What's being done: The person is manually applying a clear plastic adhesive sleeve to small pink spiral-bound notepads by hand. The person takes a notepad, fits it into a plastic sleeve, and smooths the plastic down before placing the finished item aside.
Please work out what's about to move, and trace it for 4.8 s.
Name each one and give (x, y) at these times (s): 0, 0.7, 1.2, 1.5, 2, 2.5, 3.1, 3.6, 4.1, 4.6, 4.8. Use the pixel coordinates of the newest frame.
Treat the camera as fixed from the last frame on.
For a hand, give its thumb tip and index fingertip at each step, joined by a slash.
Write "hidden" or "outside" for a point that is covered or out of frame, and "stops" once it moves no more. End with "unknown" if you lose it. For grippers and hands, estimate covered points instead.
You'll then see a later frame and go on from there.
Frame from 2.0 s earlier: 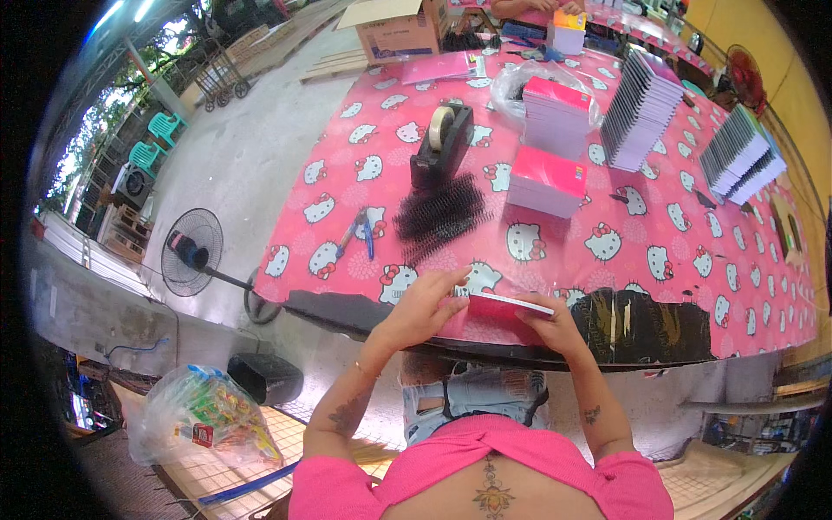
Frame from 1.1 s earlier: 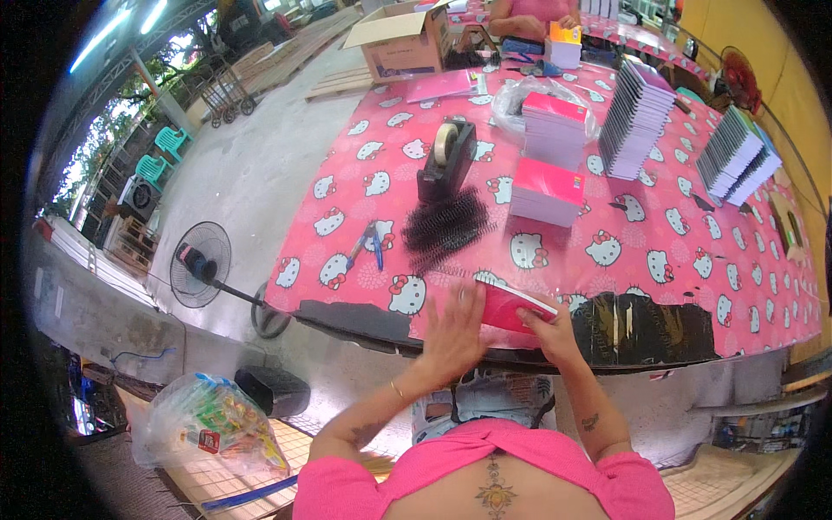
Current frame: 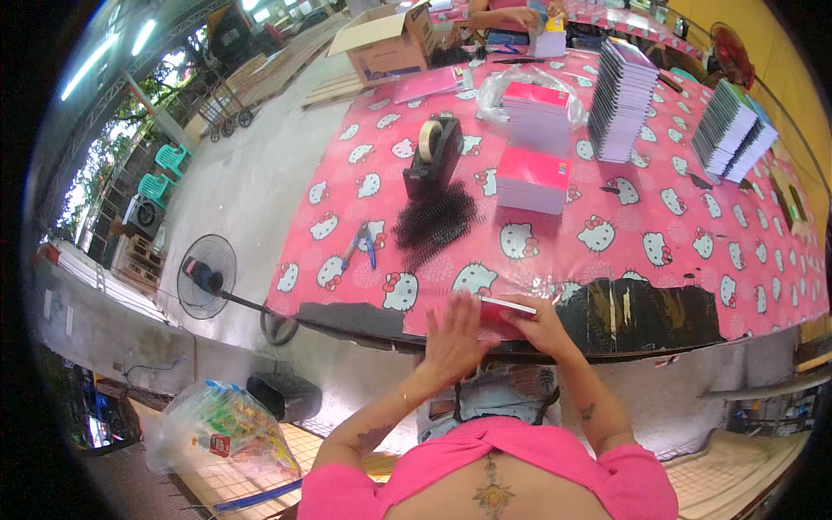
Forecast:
small pink notepad: (501, 316) (500, 313) (499, 315) (498, 312) (506, 313) (528, 278) (630, 248) stops
small pink notepad: (534, 169) (534, 169) (534, 169) (534, 169) (534, 169) (534, 169) (534, 169) (546, 164) (535, 307) (518, 299) (523, 300)
black spiral binding coil: (449, 294) (449, 294) (466, 300) (465, 301) (490, 306) (494, 274) (603, 262) hidden hidden hidden hidden
left hand: (497, 340)/(472, 298) (501, 335)/(491, 287) (507, 318)/(496, 269) (516, 337)/(508, 287) (510, 317)/(511, 304) (506, 299)/(507, 279) (494, 287)/(499, 272) (542, 183)/(547, 167) (522, 288)/(529, 263) (501, 300)/(505, 272) (463, 244)/(454, 223)
right hand: (505, 313)/(496, 296) (503, 318)/(493, 299) (502, 322)/(491, 297) (497, 326)/(493, 306) (531, 312)/(524, 306) (522, 307)/(538, 275) (640, 288)/(663, 271) (595, 307)/(609, 280) (536, 309)/(553, 277) (525, 304)/(536, 284) (531, 303)/(533, 292)

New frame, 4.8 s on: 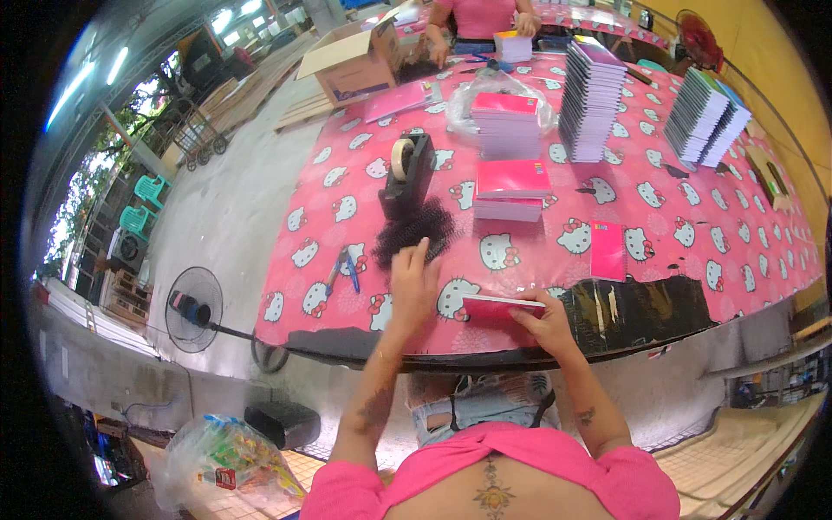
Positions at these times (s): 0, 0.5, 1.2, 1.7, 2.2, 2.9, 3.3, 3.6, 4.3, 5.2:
small pink notepad: (503, 311) (499, 312) (500, 311) (497, 317) (496, 314) (494, 322) (494, 320) (485, 324) (485, 330) (495, 326)
black spiral binding coil: hidden (432, 262) (425, 292) (433, 299) (433, 291) (457, 304) (455, 304) (467, 310) (459, 313) (486, 314)
left hand: (437, 262)/(426, 242) (429, 273)/(430, 256) (450, 308)/(449, 299) (460, 315)/(456, 299) (483, 320)/(453, 275) (491, 358)/(468, 312) (478, 319)/(474, 295) (502, 364)/(482, 318) (503, 327)/(483, 278) (508, 326)/(507, 314)
right hand: (512, 313)/(513, 302) (509, 316)/(505, 303) (509, 314)/(507, 302) (508, 319)/(505, 309) (504, 316)/(499, 301) (496, 321)/(492, 303) (497, 324)/(489, 308) (493, 328)/(484, 311) (496, 334)/(483, 315) (525, 323)/(518, 313)

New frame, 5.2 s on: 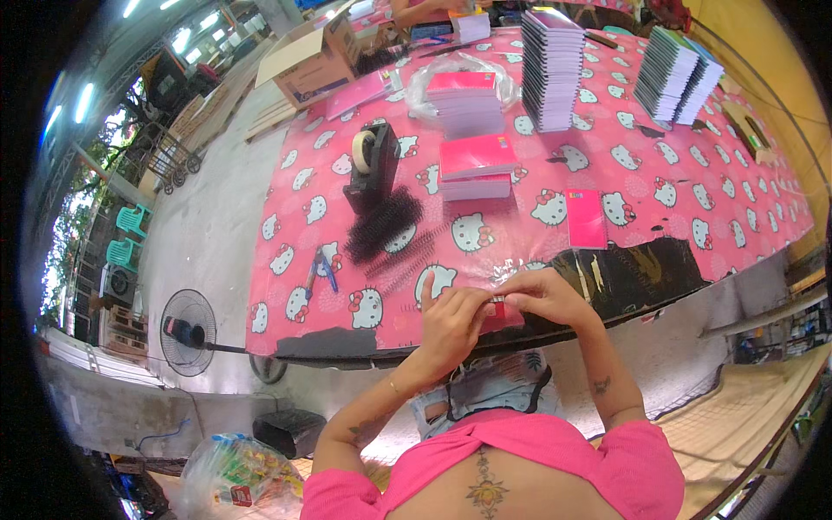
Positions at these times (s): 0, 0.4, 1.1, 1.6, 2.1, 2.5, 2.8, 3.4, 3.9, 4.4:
small pink notepad: (476, 309) (475, 312) (589, 215) stops
small pink notepad: (478, 156) (478, 156) (483, 154) (497, 295) (493, 297) (494, 296) (496, 296) (492, 304) (489, 296) (490, 293)
black spiral binding coil: (465, 298) (461, 304) (571, 217) stops
black spiral binding coil: hidden hidden hidden hidden (422, 291) (425, 289) (429, 288) (442, 286) (441, 279) (460, 273)
left hand: (490, 308)/(488, 296) (488, 313)/(489, 298) (473, 187)/(479, 170) (445, 281)/(444, 260) (442, 301)/(440, 290) (442, 300)/(438, 287) (445, 296)/(438, 282) (456, 302)/(454, 286) (480, 330)/(453, 292) (492, 336)/(470, 289)
right hand: (508, 303)/(500, 293) (503, 299)/(506, 293) (564, 258)/(582, 214) (506, 300)/(503, 282) (502, 302)/(496, 289) (501, 302)/(495, 289) (501, 302)/(497, 288) (502, 306)/(495, 293) (491, 298)/(488, 285) (492, 296)/(486, 282)

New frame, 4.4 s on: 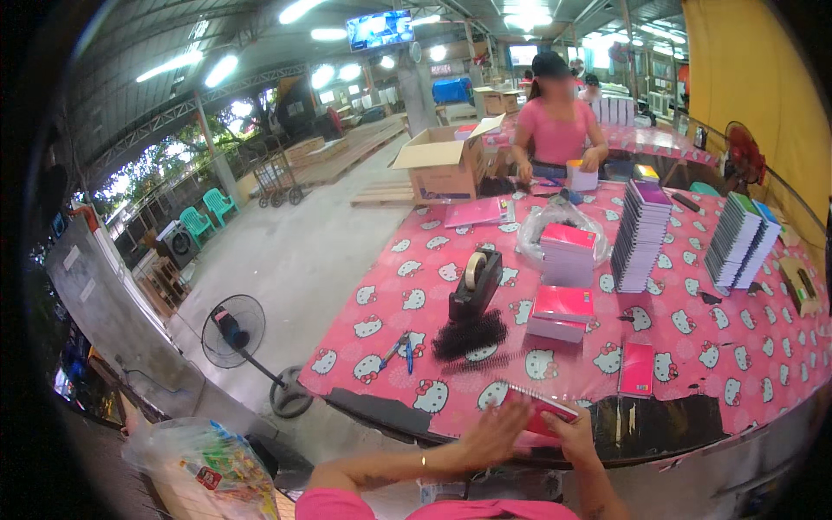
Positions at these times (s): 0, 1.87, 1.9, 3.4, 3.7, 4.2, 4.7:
small pink notepad: (542, 413) (538, 428) (538, 426) (638, 367) stops
small pink notepad: (564, 302) (564, 302) (564, 302) (548, 412) (542, 417) stops
black spiral binding coil: (525, 391) (536, 419) (536, 417) (655, 368) stops
black spiral binding coil: hidden hidden hidden (489, 363) (488, 362) (498, 382) (495, 388)
left hand: (529, 449)/(527, 407) (539, 420)/(540, 412) (539, 420)/(540, 413) (535, 406)/(541, 392) (505, 373)/(502, 364) (503, 391)/(505, 385) (495, 398)/(497, 393)
right hand: (543, 417)/(542, 404) (543, 428)/(541, 412) (546, 427)/(544, 411) (550, 420)/(565, 396) (550, 422)/(554, 413) (549, 421)/(547, 406) (545, 422)/(544, 407)

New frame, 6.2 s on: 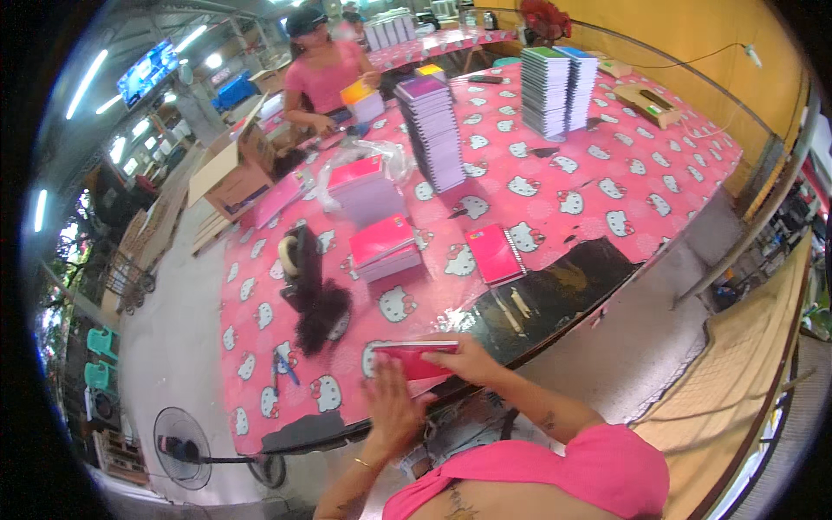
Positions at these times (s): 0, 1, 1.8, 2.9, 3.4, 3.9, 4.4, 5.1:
small pink notepad: (416, 359) (433, 372) (427, 365) (476, 280) (490, 256) stops
small pink notepad: (382, 240) (382, 240) (382, 240) (382, 240) (440, 323) (443, 349) stops
black spiral binding coil: (390, 344) (407, 368) (418, 358) (469, 281) (471, 263) stops
left hand: (428, 394)/(391, 361) (446, 371)/(394, 341) (449, 366)/(421, 338) (397, 267)/(392, 248) (414, 336)/(417, 316) (368, 310)/(357, 295) (379, 329)/(380, 315) (387, 357)/(386, 346)
right hand: (425, 362)/(413, 346) (435, 374)/(420, 361) (437, 371)/(423, 358) (487, 292)/(474, 270) (455, 333)/(460, 290) (449, 350)/(444, 340) (446, 352)/(436, 339) (447, 353)/(435, 340)

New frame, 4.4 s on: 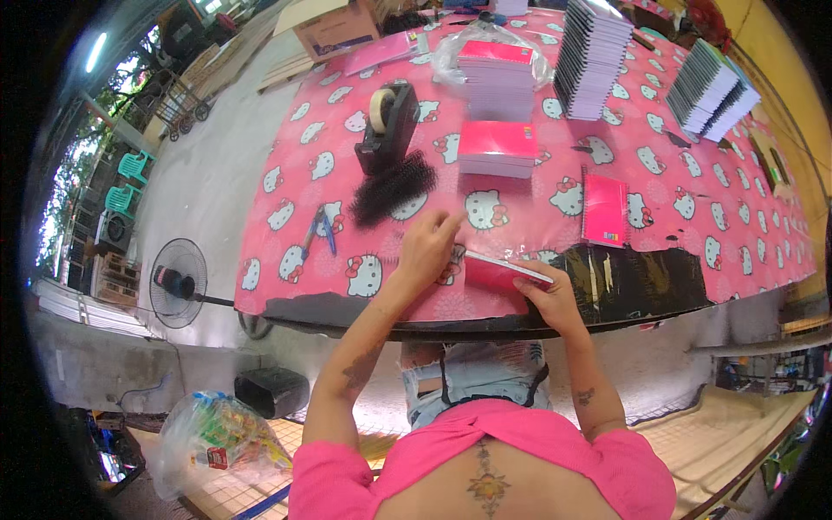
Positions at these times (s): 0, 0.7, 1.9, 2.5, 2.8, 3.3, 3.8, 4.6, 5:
small pink notepad: (507, 274) (505, 279) (500, 290) (501, 294) (502, 291) (493, 288) (470, 291) (490, 292) (493, 289)
black spiral binding coil: (439, 234) (440, 252) (443, 267) (444, 267) (455, 266) (449, 265) (458, 277) (487, 276) (489, 278)
left hand: (453, 228)/(462, 213) (455, 265)/(457, 251) (466, 284)/(464, 268) (486, 291)/(458, 237) (488, 283)/(466, 227) (504, 320)/(491, 265) (499, 351)/(501, 303) (505, 291)/(504, 274) (503, 288)/(502, 271)
right hand: (516, 284)/(511, 265) (517, 286)/(510, 267) (509, 298)/(503, 283) (506, 296)/(502, 276) (507, 295)/(500, 277) (499, 289)/(492, 269) (492, 296)/(483, 275) (527, 293)/(521, 275) (528, 288)/(528, 280)

